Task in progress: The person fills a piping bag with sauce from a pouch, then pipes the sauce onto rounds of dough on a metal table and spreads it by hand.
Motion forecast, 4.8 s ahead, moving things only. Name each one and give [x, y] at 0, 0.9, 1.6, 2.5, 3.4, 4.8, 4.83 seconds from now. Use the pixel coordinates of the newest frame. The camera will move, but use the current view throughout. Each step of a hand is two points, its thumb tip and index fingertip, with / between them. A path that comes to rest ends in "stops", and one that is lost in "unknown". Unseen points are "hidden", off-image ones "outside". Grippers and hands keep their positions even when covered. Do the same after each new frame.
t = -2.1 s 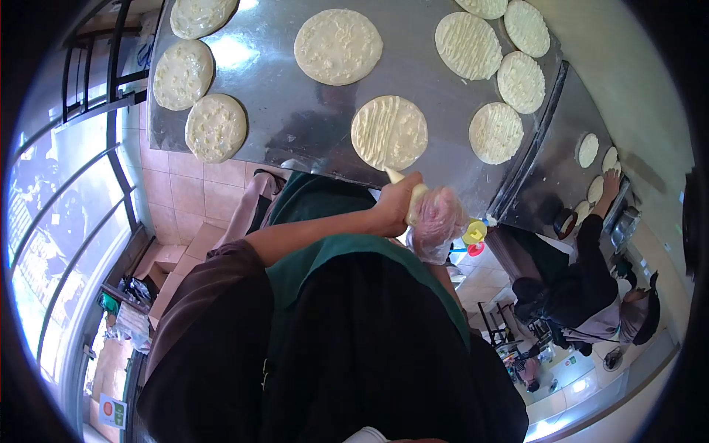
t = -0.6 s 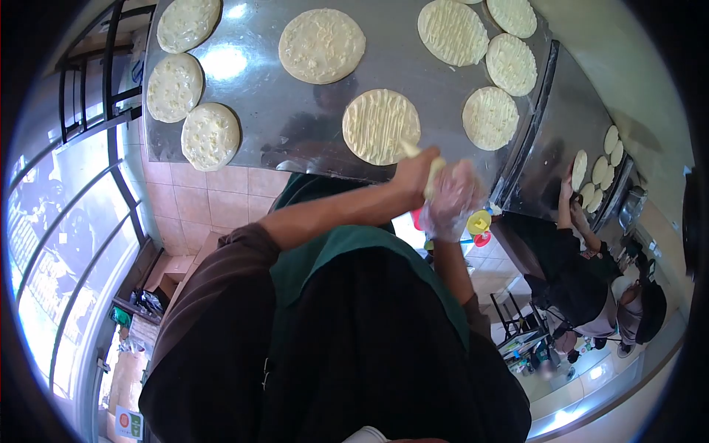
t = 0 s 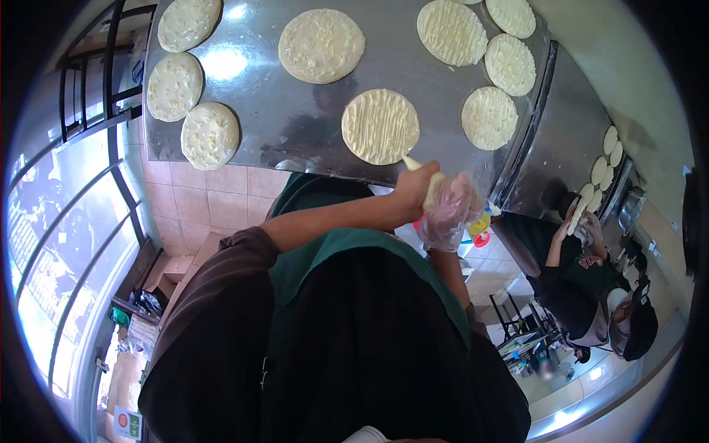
piping bag of yellow sauce: [432, 186] [456, 174] [495, 221] [415, 168] [300, 96] [335, 115] [338, 104]
round of dough: [380, 126] [380, 126] [427, 91] stops
round of dough: [321, 45] [321, 45] [321, 45] [327, 66] [329, 91] stops
left hand: [437, 162]/[438, 172] [442, 155]/[445, 170] [392, 88]/[376, 92] [307, 7]/[301, 19] [317, 79]/[326, 88] [338, 90]/[352, 101] [341, 82]/[356, 92]
right hand: [446, 182]/[463, 170] [507, 180]/[490, 190] [551, 239]/[524, 249] [536, 202]/[487, 219] [317, 85]/[303, 118] [335, 108]/[343, 102] [338, 102]/[347, 92]

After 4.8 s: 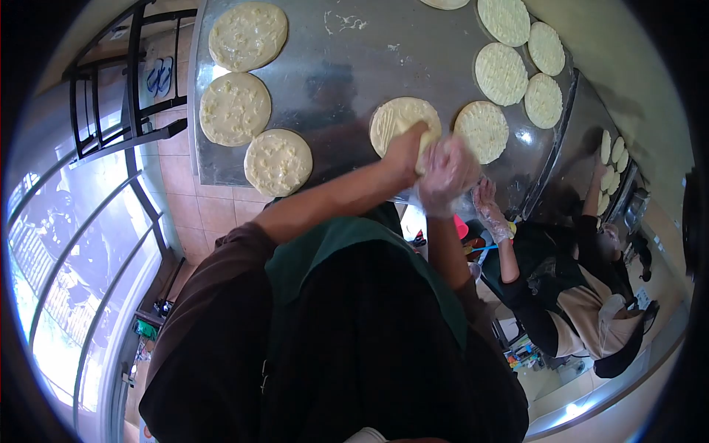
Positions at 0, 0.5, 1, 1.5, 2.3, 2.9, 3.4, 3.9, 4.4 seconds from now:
piping bag of yellow sauce: [427, 151] [426, 170] [430, 181] [428, 188] [459, 137] [458, 147] [464, 147] [469, 150] [470, 156]
left hand: [426, 128]/[435, 138] [428, 147]/[433, 159] [439, 175]/[430, 180] [439, 174]/[438, 180] [460, 125]/[459, 134] [461, 133]/[464, 145] [464, 134]/[466, 148] [472, 139]/[471, 149] [471, 146]/[471, 157]
right hand: [431, 153]/[440, 145] [428, 177]/[441, 167] [429, 181]/[444, 171] [430, 194]/[443, 184] [467, 143]/[480, 136] [465, 151]/[481, 145] [470, 153]/[481, 153] [474, 160]/[484, 159] [478, 161]/[488, 163]

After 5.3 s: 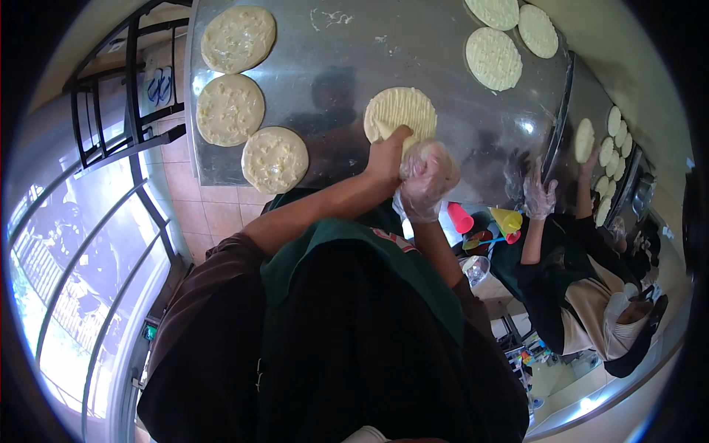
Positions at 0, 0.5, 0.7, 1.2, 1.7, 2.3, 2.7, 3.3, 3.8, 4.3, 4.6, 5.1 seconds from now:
piping bag of yellow sauce: [408, 146] [393, 175] [442, 176] [511, 203] [529, 183] [535, 174] [526, 171] [507, 132] [482, 125] [468, 135] [436, 140] [427, 115]
round of dough: [400, 120] [400, 120] [400, 122] [595, 93] stops
round of dough: outside outside outside outside outside [437, 67] [428, 94] stops
round of dough: hidden hidden outside outside outside outside outside [355, 52] [344, 95] stops
left hand: [414, 133]/[417, 136] [369, 144]/[375, 154] [343, 102]/[356, 116] [451, 44]/[436, 45] outside outside outside outside/[355, 13] [440, 50]/[401, 45] [426, 95]/[416, 116] [433, 108]/[444, 121] [429, 100]/[436, 109]
right hand: [420, 157]/[423, 159] [422, 181]/[436, 176] [462, 191]/[464, 196] [560, 241]/[530, 246] [574, 216]/[548, 220] [582, 208]/[555, 216] [575, 202]/[549, 210] [574, 155]/[543, 170] [553, 137]/[521, 154] [515, 148]/[499, 156] [460, 142]/[448, 147] [454, 111]/[441, 127]

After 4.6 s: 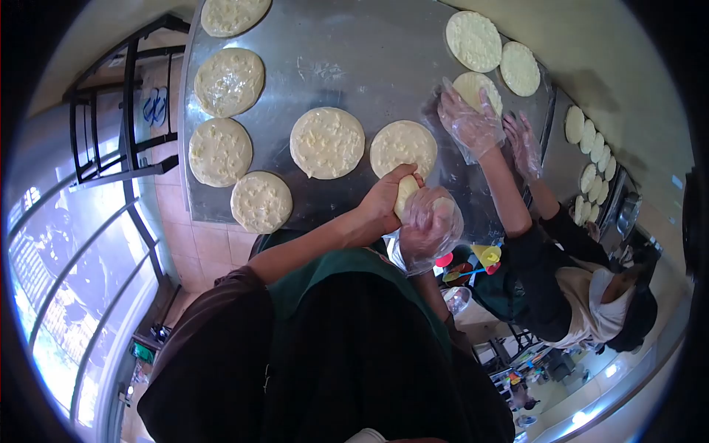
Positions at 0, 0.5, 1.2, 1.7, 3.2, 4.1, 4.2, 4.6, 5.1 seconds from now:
piping bag of yellow sauce: [408, 196] [401, 172] [409, 161] [418, 166] [432, 191] [448, 159] [443, 184] [452, 161] [457, 165]
left hand: [408, 162]/[418, 175] [404, 154]/[410, 163] [414, 141]/[422, 148] [417, 145]/[426, 153] [433, 171]/[433, 176] [450, 143]/[450, 152] [447, 178]/[443, 177] [451, 149]/[455, 159] [459, 154]/[460, 165]
right hand: [427, 203]/[417, 205] [424, 172]/[412, 186] [424, 153]/[424, 167] [427, 158]/[433, 170] [449, 186]/[443, 199] [476, 154]/[463, 172] [461, 181]/[457, 193] [470, 163]/[466, 176] [464, 171]/[470, 166]

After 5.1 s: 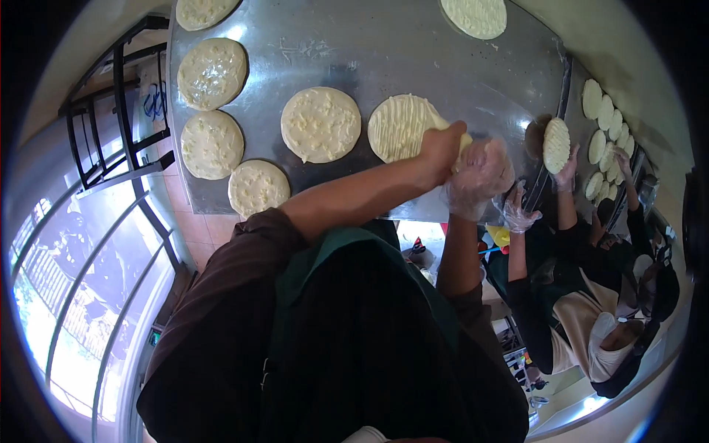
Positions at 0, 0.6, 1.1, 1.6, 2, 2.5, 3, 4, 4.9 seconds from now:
piping bag of yellow sauce: [463, 144] [460, 175] [463, 179] [475, 196] [477, 199] [505, 189] [428, 176] [334, 185] [347, 196]
round of dough: [404, 128] [404, 128] [404, 128] [404, 128] [432, 125] [488, 154] [467, 154] stops
round of dough: [320, 124] [320, 124] [320, 124] [320, 124] [320, 124] [320, 124] [335, 133] [359, 151] [359, 151]
left hand: [465, 130]/[467, 142] [463, 160]/[462, 170] [465, 164]/[464, 174] [397, 176]/[390, 180] [393, 137]/[387, 132] [454, 142]/[449, 134] [291, 99]/[285, 100] [340, 160]/[345, 169] [353, 180]/[363, 188]
right hand: [470, 150]/[477, 145] [476, 177]/[474, 191] [476, 179]/[473, 191] [513, 201]/[505, 206] [527, 214]/[513, 226] [565, 216]/[539, 222] [501, 199]/[477, 204] [344, 194]/[333, 193] [345, 200]/[351, 208]

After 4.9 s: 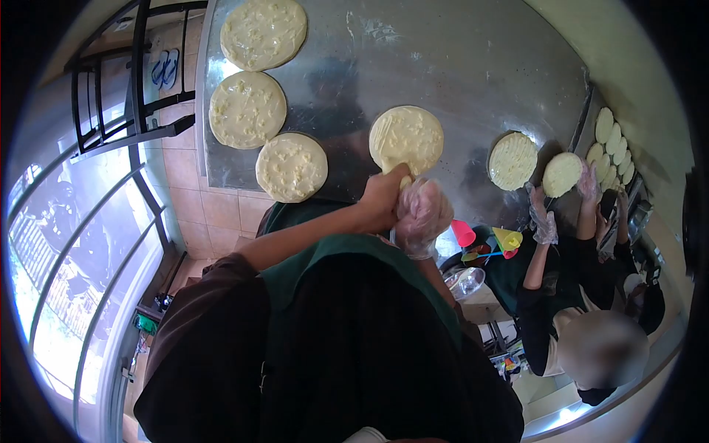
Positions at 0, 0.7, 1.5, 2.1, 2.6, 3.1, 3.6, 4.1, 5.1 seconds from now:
piping bag of yellow sauce: [405, 183] [432, 147] [415, 195] [426, 198] [430, 201] [436, 205] [437, 208] [439, 209] [461, 212]
left hand: [407, 168]/[413, 177] [433, 134]/[437, 142] [421, 181]/[422, 187] [431, 196]/[428, 193] [435, 191]/[432, 194] [441, 194]/[441, 199] [443, 203]/[439, 197] [445, 202]/[440, 204] [431, 176]/[420, 178]
right hand: [414, 186]/[417, 195] [450, 152]/[442, 171] [441, 195]/[430, 213] [441, 196]/[435, 205] [454, 200]/[442, 216] [463, 205]/[451, 223] [467, 208]/[453, 226] [459, 210]/[455, 223] [495, 223]/[487, 232]

